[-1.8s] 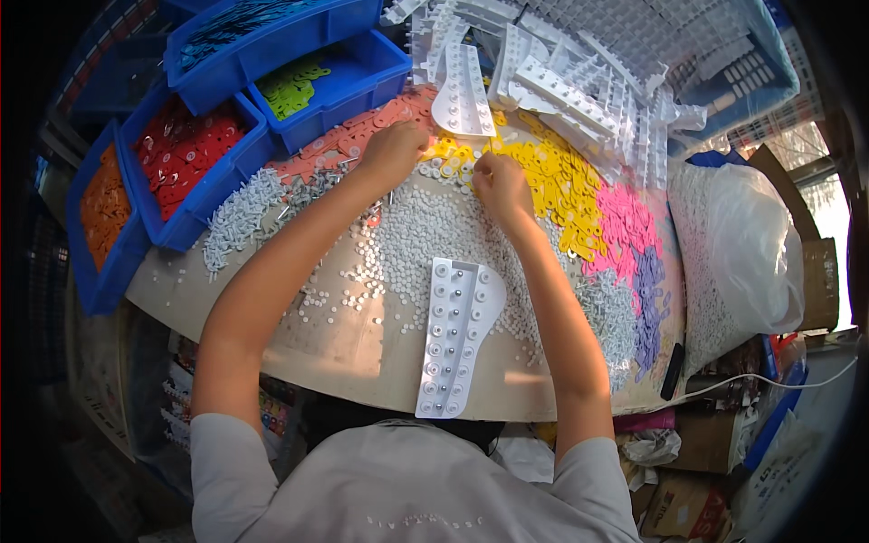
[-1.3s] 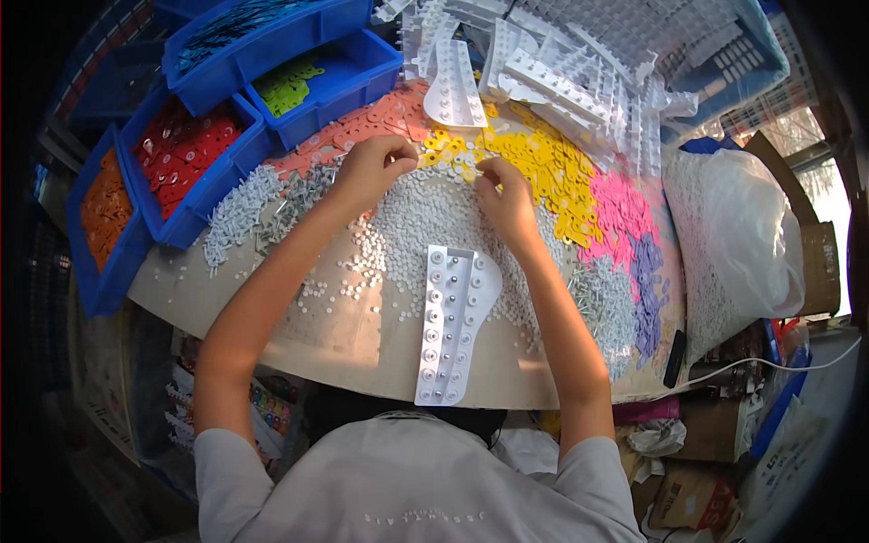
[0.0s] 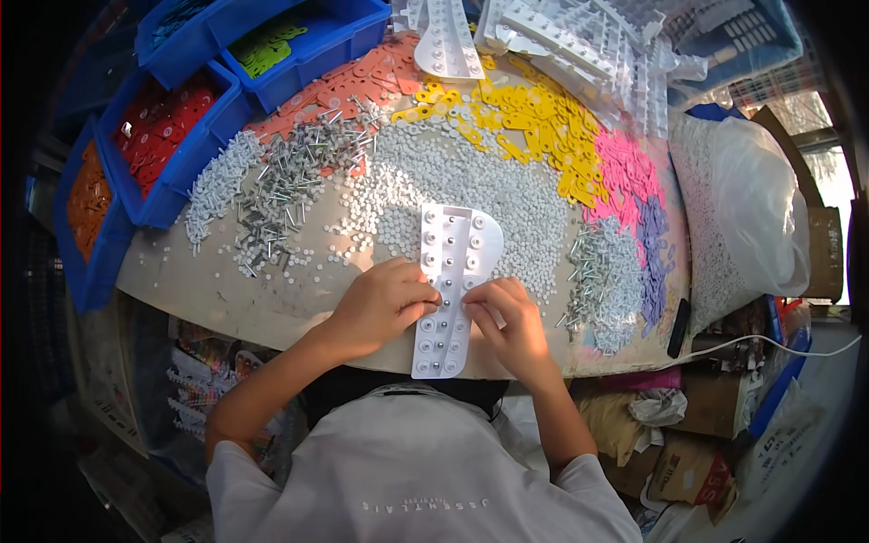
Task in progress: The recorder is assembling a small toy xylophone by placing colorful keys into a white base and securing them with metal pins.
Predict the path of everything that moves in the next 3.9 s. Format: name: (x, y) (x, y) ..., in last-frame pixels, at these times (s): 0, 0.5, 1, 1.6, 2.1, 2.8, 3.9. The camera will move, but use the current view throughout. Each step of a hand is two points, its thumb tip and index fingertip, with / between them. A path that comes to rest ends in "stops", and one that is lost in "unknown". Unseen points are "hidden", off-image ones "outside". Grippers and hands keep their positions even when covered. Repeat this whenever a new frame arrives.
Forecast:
left hand: (427, 312)/(432, 301) (427, 312)/(426, 306) (427, 164)/(423, 160) (452, 131)/(449, 129) (417, 291)/(419, 281) (425, 334)/(425, 324) (405, 125)/(404, 120)
right hand: (474, 308)/(473, 301) (468, 314)/(468, 303) (510, 204)/(515, 196) (529, 222)/(535, 220) (482, 323)/(482, 317) (465, 334)/(465, 326) (507, 190)/(507, 177)

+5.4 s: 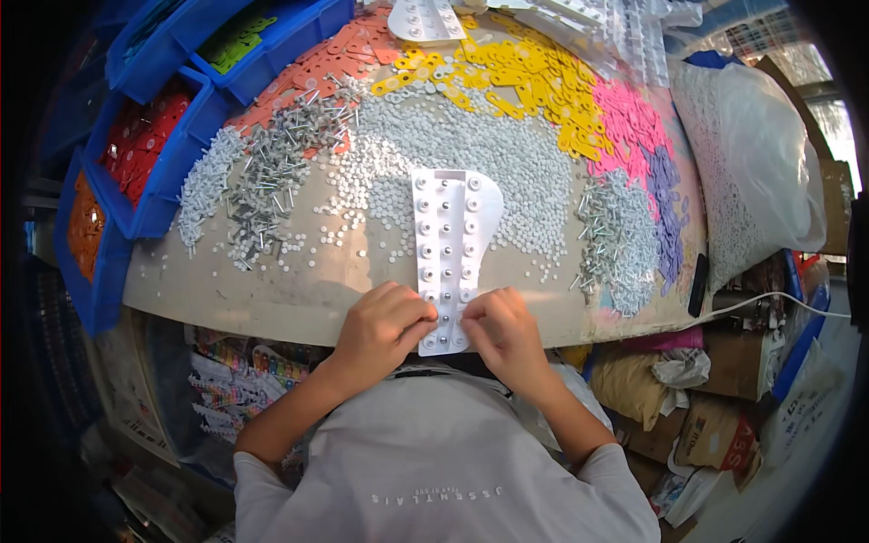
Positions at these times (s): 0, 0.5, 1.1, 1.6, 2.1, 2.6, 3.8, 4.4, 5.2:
left hand: (431, 325)/(428, 317) (426, 326)/(430, 314) (398, 97)/(397, 91) (399, 104)/(394, 98) (432, 352)/(435, 342) (434, 344)/(432, 336) (168, 301)/(215, 281) (117, 254)/(111, 253) (100, 234)/(104, 238)
right hand: (468, 323)/(470, 317) (467, 326)/(467, 312) (466, 100)/(465, 92) (450, 94)/(453, 87) (477, 335)/(475, 328) (469, 342)/(470, 335) (167, 134)/(168, 130) (176, 130)/(178, 122) (197, 115)/(214, 99)

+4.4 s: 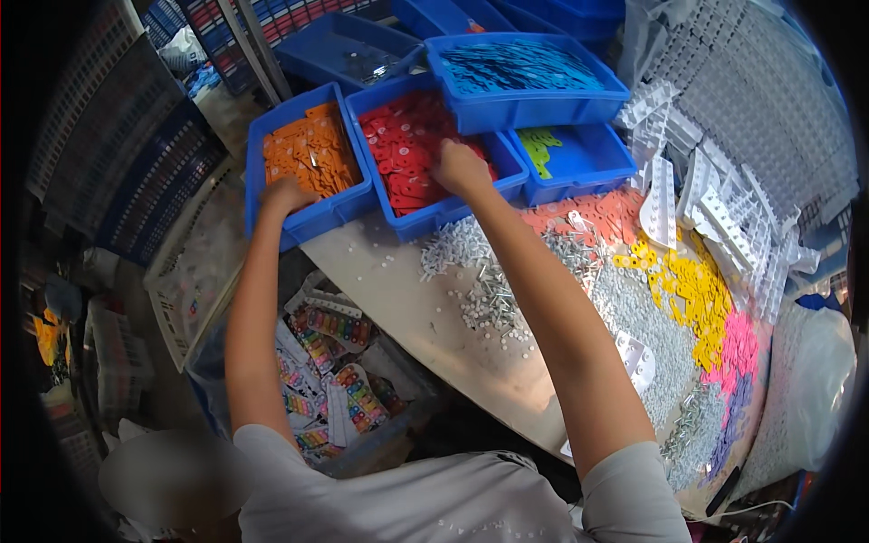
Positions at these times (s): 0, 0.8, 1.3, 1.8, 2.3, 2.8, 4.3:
red xylophone key: hidden (507, 199) (654, 358) (611, 360) (616, 355) (616, 360) (623, 360)
orange xylophone key: hidden hidden (381, 169) (618, 326) (633, 338) (632, 349) (628, 346)
left hand: (302, 196)/(295, 190) (303, 168)/(303, 174) (381, 170)/(385, 167) (593, 322)/(588, 317) (615, 330)/(611, 323) (610, 337)/(618, 326) (495, 88)/(488, 92)
right hand: (445, 164)/(446, 158) (524, 196)/(540, 196) (667, 358)/(664, 356) (626, 362)/(629, 357) (618, 355)/(650, 331) (614, 360)/(661, 334) (542, 145)/(550, 133)

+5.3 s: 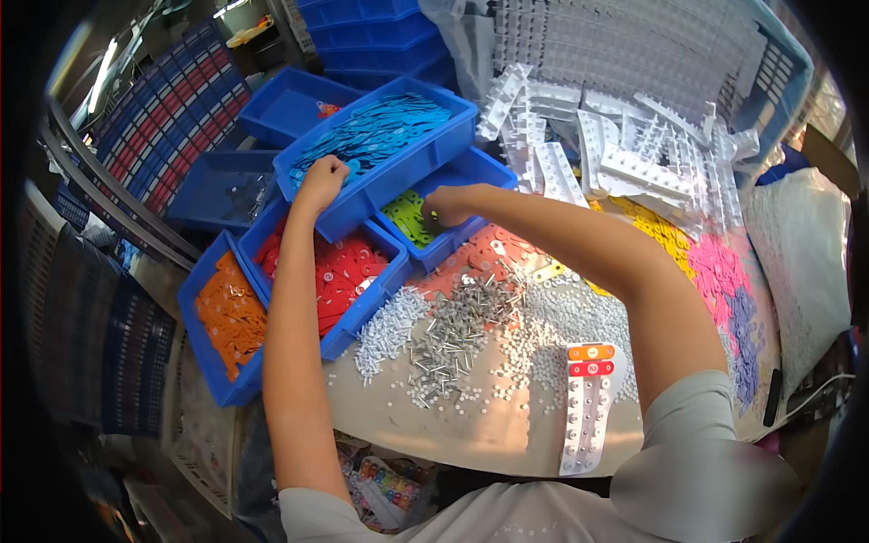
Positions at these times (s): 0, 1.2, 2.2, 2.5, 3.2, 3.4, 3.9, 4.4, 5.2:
blue xylophone key: hidden (524, 332) (553, 396) (554, 390) (589, 386) stops
green xylophone key: hidden (655, 357) (599, 393) (582, 402) stops
yellow xylophone key: hidden hidden hidden hidden hidden hidden (540, 270) (534, 270) (617, 393)
left hand: (345, 167)/(341, 173) (504, 329)/(521, 334) (536, 392)/(537, 390) (534, 389)/(534, 384) (571, 384)/(567, 379) (573, 383)/(570, 381) (468, 255)/(469, 254) (469, 261)/(470, 254) (515, 307)/(512, 303)
right hand: (438, 227)/(423, 228) (657, 359)/(640, 356) (609, 396)/(611, 390) (587, 406)/(588, 401) (582, 404)/(612, 365) (581, 404)/(611, 366) (595, 379)/(603, 358) (547, 267)/(540, 259) (628, 396)/(628, 393)

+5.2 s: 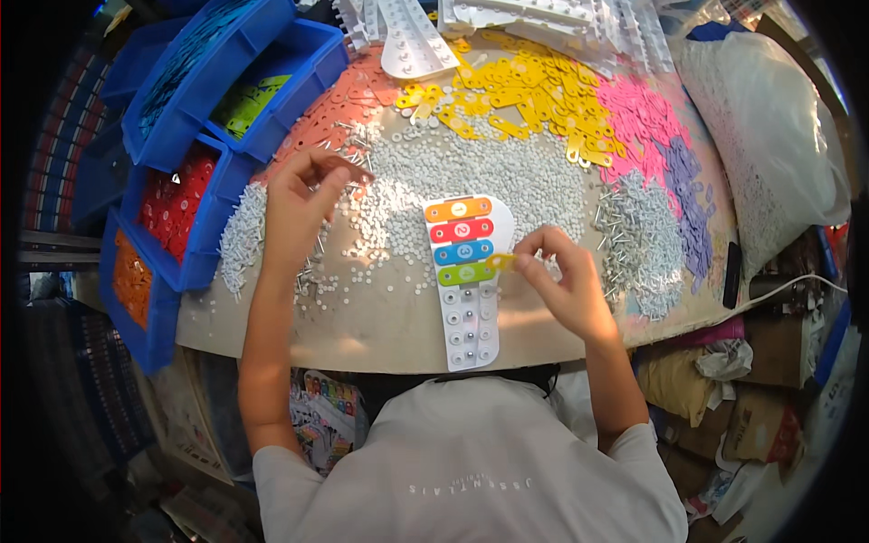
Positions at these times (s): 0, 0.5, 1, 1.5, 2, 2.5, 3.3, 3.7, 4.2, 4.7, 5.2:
salmon xylophone key: (349, 168) (413, 280) (452, 286) (473, 295) (466, 291) stops
yellow xylophone key: (502, 261) (460, 320) (460, 317) (499, 319) (472, 330) (133, 42) hidden hidden hidden hidden hidden
second green xylophone key: hidden hidden hidden hidden hidden hidden hidden (274, 80) (424, 281) (234, 85) hidden
left hand: (343, 172)/(341, 168) (416, 289)/(425, 280) (440, 294)/(431, 288) (466, 298)/(453, 290) (472, 346)/(470, 332) (97, 83)/(113, 72) (271, 92)/(278, 84) (266, 89)/(260, 85) (398, 284)/(392, 282) (219, 97)/(229, 94) (282, 142)/(283, 129)
right hand: (520, 263)/(521, 260) (474, 320)/(479, 313) (474, 315)/(480, 304) (513, 321)/(520, 316) (489, 332)/(493, 323) (490, 315)/(488, 302) (541, 302)/(541, 301) (533, 298)/(533, 295) (525, 301)/(529, 294) (526, 301)/(528, 298) (528, 275)/(528, 266)

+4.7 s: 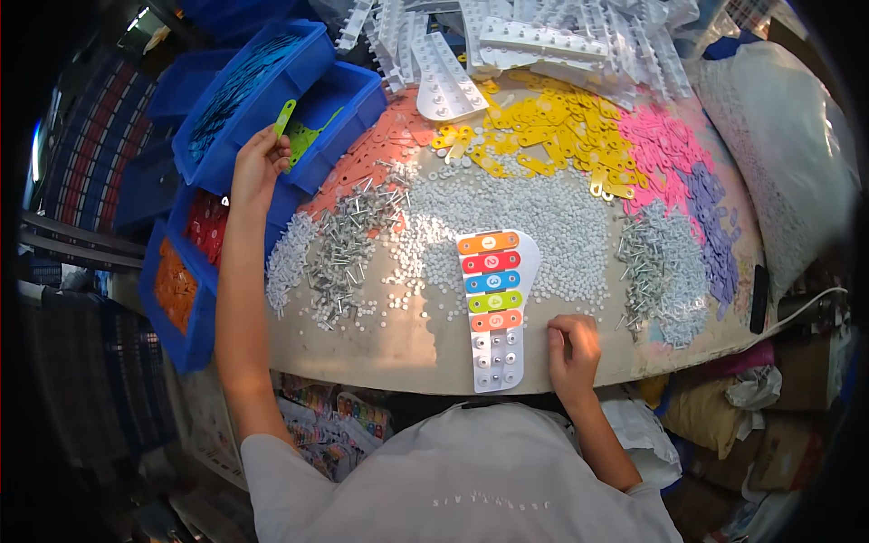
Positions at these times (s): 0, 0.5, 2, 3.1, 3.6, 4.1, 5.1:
pink xylophone key: hidden hidden hidden hidden hidden (654, 191) (492, 350)
left hand: (270, 128)/(280, 126) (330, 175)/(331, 162) (483, 340)/(460, 300) (487, 390)/(464, 331) (492, 386)/(468, 330) (492, 386)/(467, 330) (473, 353)/(457, 310)
right hand: (553, 331)/(555, 327) (555, 305)/(554, 296) (514, 336)/(528, 332) (633, 200)/(644, 197) (633, 204)/(642, 204) (648, 200)/(661, 209) (518, 347)/(539, 343)

